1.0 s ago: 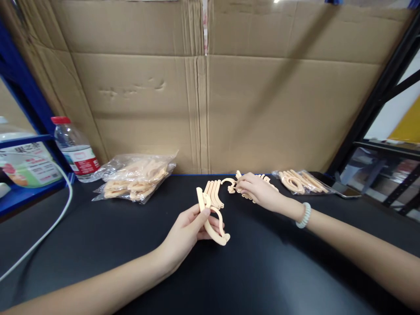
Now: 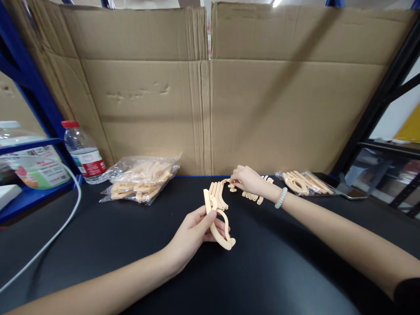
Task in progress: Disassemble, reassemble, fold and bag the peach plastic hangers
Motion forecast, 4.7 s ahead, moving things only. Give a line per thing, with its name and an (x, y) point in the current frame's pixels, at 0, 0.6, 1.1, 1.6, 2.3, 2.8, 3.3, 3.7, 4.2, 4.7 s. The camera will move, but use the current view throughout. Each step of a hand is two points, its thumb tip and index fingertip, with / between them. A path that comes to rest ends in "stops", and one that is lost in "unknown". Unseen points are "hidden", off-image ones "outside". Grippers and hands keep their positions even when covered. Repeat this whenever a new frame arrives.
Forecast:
peach hanger arm: (211, 222) (219, 228) (227, 229) (227, 228) (219, 224) (211, 220) (205, 223) (200, 227) (194, 231) (206, 228)
peach hanger hook: (225, 219) (230, 216) hidden hidden (247, 234) (233, 253) (214, 264) (217, 267) (216, 236) (227, 219)
small peach hanger clip: hidden hidden (243, 205) (241, 210) (226, 202) (244, 208) (243, 231) (241, 225) (271, 176) (267, 180)
left hand: (221, 208)/(224, 215) (228, 213)/(229, 220) (233, 224)/(230, 216) (233, 232)/(234, 220) (226, 219)/(227, 218) (217, 217)/(224, 207) (215, 229)/(217, 230) (220, 225)/(219, 236) (214, 203)/(213, 212) (210, 203)/(207, 209)
right hand: (234, 181)/(233, 185) (236, 252)/(226, 244) (233, 248)/(234, 256) (232, 245)/(235, 251) (243, 223)/(233, 218) (241, 207)/(237, 202) (232, 222)/(232, 237) (237, 231)/(246, 249) (273, 176)/(264, 178) (275, 182)/(260, 183)

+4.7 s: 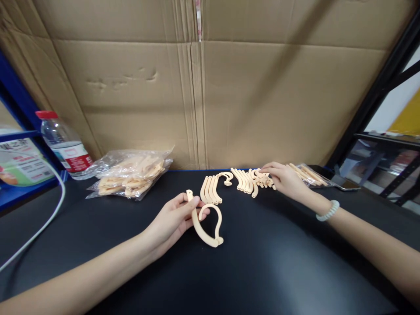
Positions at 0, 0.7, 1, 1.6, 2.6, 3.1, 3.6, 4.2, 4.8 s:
peach hanger arm: (196, 224) (209, 216) (203, 211) (189, 210) (200, 187) (196, 183) stops
peach hanger hook: (219, 214) (244, 203) (243, 206) (239, 225) (234, 203) (222, 175) stops
left hand: (201, 198)/(198, 204) (212, 220)/(218, 201) (222, 237)/(224, 240) (220, 236)/(219, 248) (213, 218)/(219, 203) (216, 219)/(220, 195) (215, 219)/(220, 194) (211, 220)/(219, 203) (210, 219)/(219, 205)
right hand: (269, 176)/(255, 177) (230, 236)/(229, 233) (228, 241)/(234, 242) (227, 235)/(231, 238) (233, 206)/(228, 205) (225, 178)/(222, 181) (244, 179)/(237, 177) (243, 183)/(238, 173) (261, 187)/(254, 180)

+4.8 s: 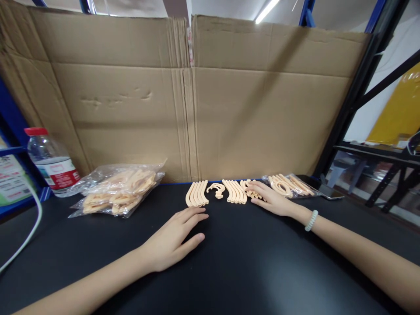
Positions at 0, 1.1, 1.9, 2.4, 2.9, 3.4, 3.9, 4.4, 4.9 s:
left hand: (201, 235)/(210, 220) (197, 234)/(206, 230) (196, 234)/(205, 232) (196, 234)/(204, 232) (196, 233)/(206, 232) (196, 233)/(206, 232) (223, 313)/(242, 270) (211, 282)/(233, 262) (184, 218)/(193, 205)
right hand: (252, 199)/(246, 192) (243, 220)/(239, 223) (243, 219)/(238, 221) (244, 220)/(239, 222) (244, 219)/(239, 223) (244, 220)/(239, 223) (244, 220)/(238, 222) (244, 219)/(239, 222) (226, 195)/(220, 193)

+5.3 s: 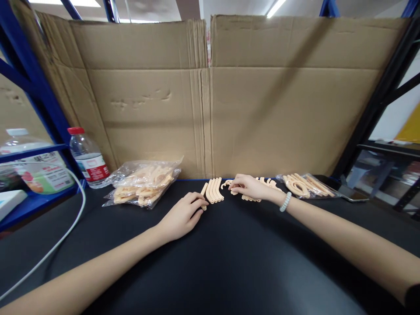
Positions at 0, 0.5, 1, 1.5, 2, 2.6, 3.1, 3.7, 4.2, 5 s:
peach hanger arm: (203, 192) (210, 194) (222, 210) (208, 215) (209, 220) (208, 234) (208, 229) (209, 214) (207, 211) (201, 216)
peach hanger arm: (243, 187) (243, 187) (243, 187) (243, 187) (243, 187) (243, 187) (243, 187) (243, 187) (243, 187) (254, 184)
peach hanger hook: (230, 182) (241, 182) (239, 193) (247, 202) (238, 198) (235, 200) (237, 202) (242, 200) (237, 199) (240, 202)
left hand: (202, 209)/(209, 208) (208, 209)/(216, 215) (231, 229)/(226, 230) (229, 223)/(218, 219) (228, 227)/(221, 228) (230, 233)/(223, 241) (231, 233)/(222, 237) (229, 223)/(217, 212) (229, 220)/(216, 216) (229, 222)/(210, 221)
right hand: (232, 189)/(231, 192) (246, 181)/(243, 185) (237, 212)/(233, 212) (238, 212)/(241, 206) (233, 218)/(234, 221) (230, 224)/(236, 226) (230, 224)/(236, 227) (231, 221)/(235, 226) (245, 197)/(243, 196) (259, 183)/(252, 184)

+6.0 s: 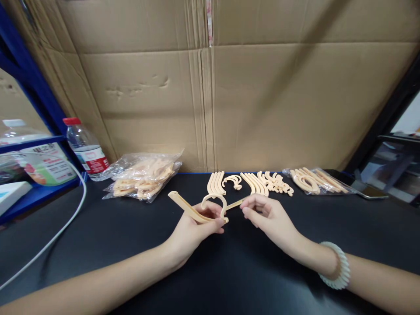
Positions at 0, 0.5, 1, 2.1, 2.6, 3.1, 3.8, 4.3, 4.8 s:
peach hanger arm: (194, 214) (190, 212) (196, 214) (199, 218) (200, 219) (201, 221) (199, 221) (202, 213) (218, 218)
peach hanger arm: (241, 202) (242, 207) (253, 206) (252, 194) (249, 202) (247, 204) (246, 210) (253, 208) (271, 221)
peach hanger hook: (220, 198) (215, 197) (219, 202) (222, 209) (222, 212) (219, 223) (217, 220) (230, 200) (246, 194)
left hand: (232, 221)/(224, 219) (227, 217)/(222, 218) (231, 223)/(224, 225) (234, 229)/(230, 229) (234, 231)/(231, 232) (233, 236)/(232, 235) (234, 235)/(229, 233) (233, 226)/(224, 222) (217, 209)/(208, 208)
right hand: (242, 206)/(244, 209) (254, 203)/(252, 208) (263, 179)/(262, 181) (236, 213)/(233, 214) (235, 225)/(234, 226) (234, 232)/(235, 230) (233, 236)/(231, 233) (241, 230)/(242, 220) (286, 217)/(286, 215)

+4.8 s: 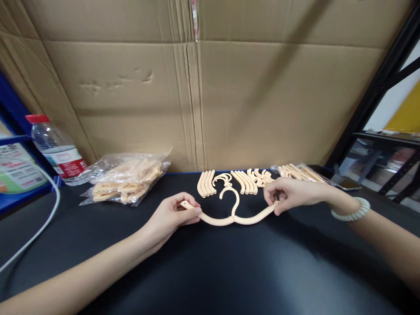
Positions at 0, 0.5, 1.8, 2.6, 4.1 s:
peach hanger arm: (207, 219) (209, 219) (208, 210) stops
peach hanger arm: (259, 218) (257, 216) (254, 205) stops
peach hanger arm: (199, 184) (199, 184) (199, 184) (199, 184) (190, 184)
left hand: (206, 210)/(196, 210) (200, 216)/(199, 219) (195, 208)/(199, 212) (195, 207)/(198, 209) (183, 195)/(194, 197)
right hand: (274, 213)/(274, 211) (273, 214)/(273, 211) (268, 205)/(273, 204) (268, 204)/(272, 201) (224, 185)/(221, 187)

